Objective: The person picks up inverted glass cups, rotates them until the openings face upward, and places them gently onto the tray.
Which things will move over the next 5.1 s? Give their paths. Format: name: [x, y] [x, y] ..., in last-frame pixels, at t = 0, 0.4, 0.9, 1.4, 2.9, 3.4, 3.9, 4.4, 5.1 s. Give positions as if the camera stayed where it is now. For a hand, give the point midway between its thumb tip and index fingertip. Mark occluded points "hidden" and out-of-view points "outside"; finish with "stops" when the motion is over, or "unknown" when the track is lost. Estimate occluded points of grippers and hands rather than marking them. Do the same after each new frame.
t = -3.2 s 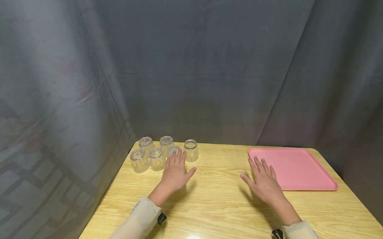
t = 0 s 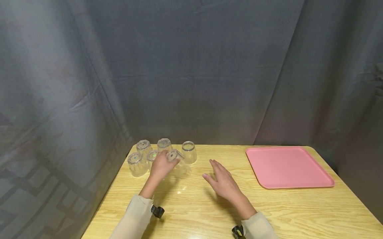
clear faceted glass cup: hidden [182, 163] [189, 162] [193, 162] [203, 159] [211, 158] [221, 159] [231, 159] [250, 156]

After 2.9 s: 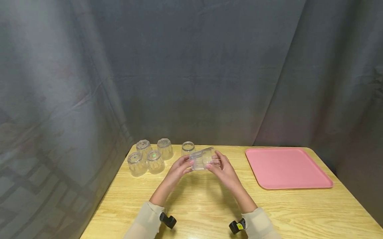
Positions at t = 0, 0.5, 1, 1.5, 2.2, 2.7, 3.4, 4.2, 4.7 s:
clear faceted glass cup: [203, 159] [211, 158] [221, 159] [232, 159] [250, 156] [260, 155] [270, 154] [280, 152] [287, 151]
left hand: [194, 160] [193, 157] [195, 156] [203, 157] [219, 160] [229, 162] [239, 165] [249, 169] [254, 176]
right hand: [215, 159] [222, 157] [232, 157] [243, 156] [262, 153] [272, 152] [282, 152] [292, 149] [300, 148]

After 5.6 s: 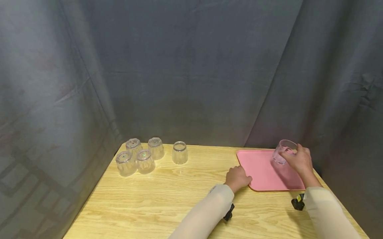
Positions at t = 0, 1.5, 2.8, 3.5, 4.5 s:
left hand: [250, 180] [251, 181] [251, 180] [246, 179] [232, 173]

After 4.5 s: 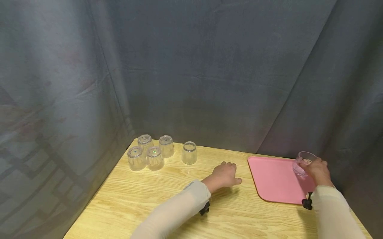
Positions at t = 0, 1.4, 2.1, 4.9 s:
left hand: [241, 178] [224, 166] [213, 159] [193, 149]

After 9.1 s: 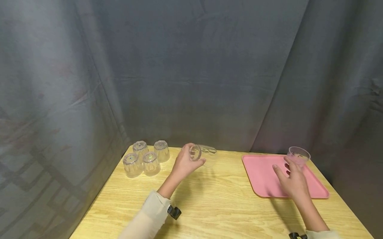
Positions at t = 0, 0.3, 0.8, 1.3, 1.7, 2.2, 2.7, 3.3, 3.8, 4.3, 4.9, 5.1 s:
clear smooth glass tumbler: [202, 155] [206, 156] [208, 159] [214, 161] [218, 163] [223, 164] [229, 165] [234, 167] [239, 169] [241, 169] [245, 168] [247, 168]
left hand: [202, 153] [204, 155] [207, 157] [213, 160] [217, 162] [223, 164] [227, 164] [230, 167] [233, 169] [236, 170] [240, 168] [240, 167]
right hand: [285, 163] [280, 166] [272, 169] [262, 171] [257, 172] [252, 172] [250, 171] [252, 171] [253, 172] [255, 171] [260, 169] [262, 168]

